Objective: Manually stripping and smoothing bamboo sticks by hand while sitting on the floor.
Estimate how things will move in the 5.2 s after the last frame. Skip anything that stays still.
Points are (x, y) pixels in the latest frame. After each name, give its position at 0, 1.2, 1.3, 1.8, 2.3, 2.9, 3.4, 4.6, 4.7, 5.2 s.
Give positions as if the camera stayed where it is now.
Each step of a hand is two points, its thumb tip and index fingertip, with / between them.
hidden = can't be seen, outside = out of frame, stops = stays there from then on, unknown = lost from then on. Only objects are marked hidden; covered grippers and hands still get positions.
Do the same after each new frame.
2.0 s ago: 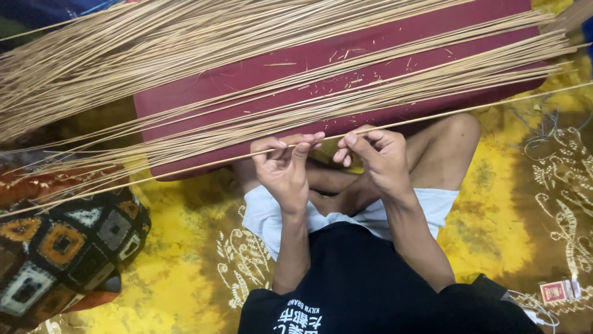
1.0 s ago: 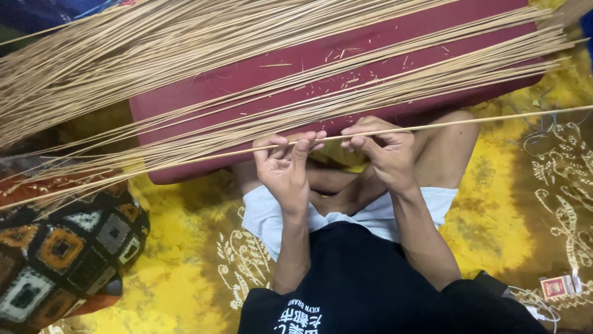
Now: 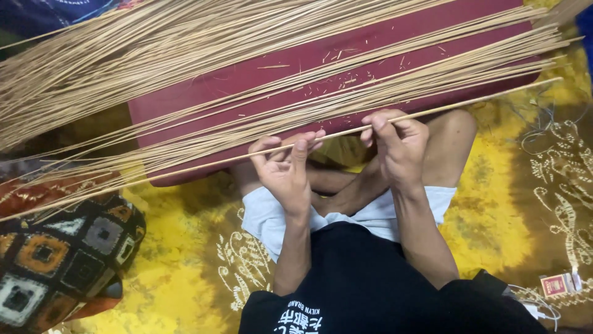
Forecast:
long thin bamboo stick: (276, 149) (255, 152) (252, 152) (230, 164) (225, 152) (222, 150) (216, 150) (217, 154) (218, 154) (235, 145)
left hand: (301, 139)/(277, 139) (312, 139)/(297, 140) (300, 138)/(287, 138) (317, 136)/(295, 137) (302, 136)/(288, 139) (313, 135)/(295, 138) (303, 134)/(287, 139) (315, 137)/(300, 138) (318, 136)/(301, 138) (305, 125)/(298, 124)
right hand: (378, 118)/(367, 119) (377, 125)/(365, 129) (391, 122)/(375, 123) (385, 113)/(365, 121) (367, 131)/(360, 132) (371, 137)/(367, 132) (390, 132)/(380, 132) (364, 138)/(364, 133) (368, 141)/(368, 131) (414, 94)/(417, 92)

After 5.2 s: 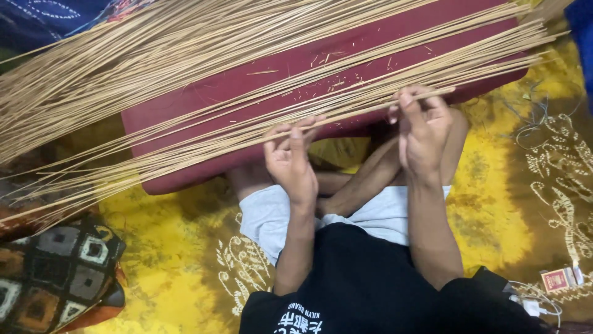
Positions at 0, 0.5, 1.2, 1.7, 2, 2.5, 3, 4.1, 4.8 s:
long thin bamboo stick: (227, 149) (277, 83) (282, 85) (282, 82) hidden hidden hidden hidden hidden
long thin bamboo stick: hidden hidden hidden hidden hidden hidden hidden (354, 22) (377, 40)
left hand: (295, 127)/(288, 127) (148, 117)/(153, 114) (169, 120)/(168, 128) (210, 118)/(189, 104) (212, 112)/(204, 105) (206, 101)/(199, 90) (212, 94)/(207, 88) (151, 100)/(143, 67) (196, 90)/(213, 87)
right hand: (403, 93)/(406, 90) outside (491, 1)/outside (418, 60)/(419, 27) (419, 46)/(420, 31) (413, 23)/(412, 13) (369, 5)/(372, 2) outside (370, 36)/(357, 35)

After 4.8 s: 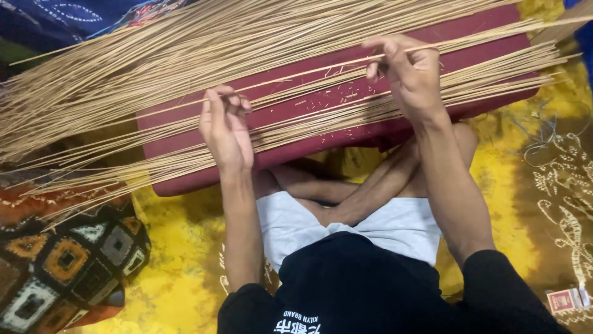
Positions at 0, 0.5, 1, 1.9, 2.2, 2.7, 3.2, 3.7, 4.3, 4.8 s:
long thin bamboo stick: (394, 54) (449, 98) (481, 108) (481, 129) (477, 125) (477, 140) (468, 136) (454, 143) (446, 161) (436, 146)
left hand: (213, 94)/(229, 92) (216, 133)/(233, 123) (281, 137)/(300, 137) (308, 147)/(317, 143) (310, 148)/(321, 146) (313, 150)/(318, 152) (317, 154)/(317, 148) (299, 148)/(308, 152) (287, 149)/(298, 154) (302, 151)/(305, 155)
right hand: (387, 49)/(374, 48) (446, 90)/(433, 88) (421, 103)/(406, 110) (348, 141)/(345, 141) (371, 132)/(364, 136) (334, 154)/(334, 150) (345, 144)/(337, 149) (336, 160)/(334, 141) (342, 162)/(340, 153) (332, 166)/(333, 147)

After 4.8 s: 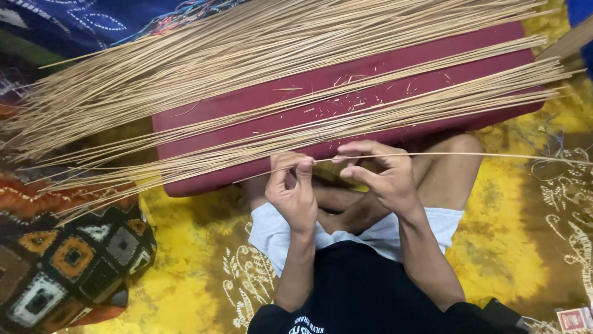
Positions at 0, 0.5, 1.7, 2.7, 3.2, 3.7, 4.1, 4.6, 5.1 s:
long thin bamboo stick: (440, 154) (438, 145) (423, 159) (407, 156) (386, 159) (363, 157) (351, 156) (338, 159) (327, 167)
left hand: (309, 157)/(312, 161) (331, 157)/(334, 161) (326, 159)/(328, 161) (324, 160)/(327, 160) (286, 164)/(295, 162) (310, 158)/(318, 161) (315, 155)/(326, 157) (308, 159)/(317, 159) (278, 166)/(290, 165)
right hand: (338, 171)/(339, 153) (351, 155)/(346, 155) (349, 162)/(343, 158) (361, 157)/(345, 153) (368, 166)/(366, 143) (380, 147)/(366, 142) (370, 151)/(366, 137) (371, 149)/(363, 142) (366, 154)/(356, 149)

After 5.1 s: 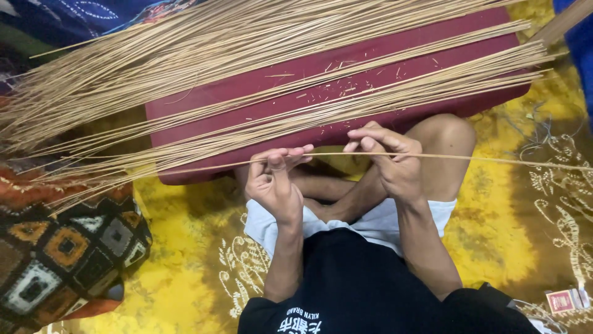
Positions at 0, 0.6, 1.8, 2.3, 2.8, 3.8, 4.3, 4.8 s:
long thin bamboo stick: (320, 154) (305, 155) (308, 158) (302, 153) (301, 143) stops
left hand: (271, 153)/(283, 153) (281, 158)/(287, 157) (285, 159)/(278, 152) (280, 152)/(273, 148) (271, 143)/(261, 138) (266, 144)/(265, 146) stops
right hand: (359, 141)/(349, 136) (365, 135)/(352, 135) (364, 141)/(354, 147) (366, 134)/(355, 143) (364, 131)/(357, 122) (368, 133)/(360, 129) (348, 158)/(346, 146) (374, 128)/(369, 129)

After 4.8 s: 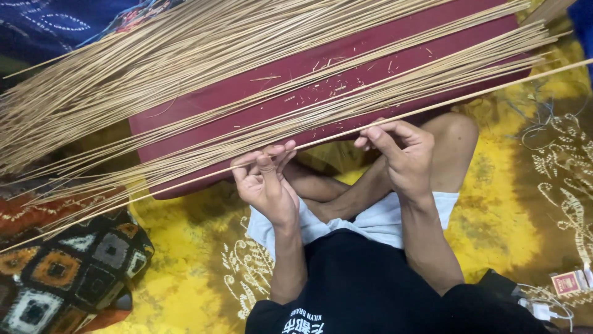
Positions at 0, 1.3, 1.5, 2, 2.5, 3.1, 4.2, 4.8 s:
long thin bamboo stick: (298, 148) (298, 154) (298, 155) (301, 157) (300, 157) (301, 161) stops
left hand: (259, 155)/(257, 155) (281, 152)/(279, 153) (279, 154)/(277, 154) (280, 156)/(279, 156) (270, 160)/(270, 160) (276, 162)/(276, 164) (275, 167)/(274, 166) (283, 167)/(281, 166)
right hand: (370, 131)/(365, 131) (373, 135)/(369, 138) (363, 148)/(367, 140) (357, 152)/(354, 148) (365, 148)/(358, 154) (373, 147)/(364, 146) (356, 160)/(355, 151) (366, 154)/(363, 151)

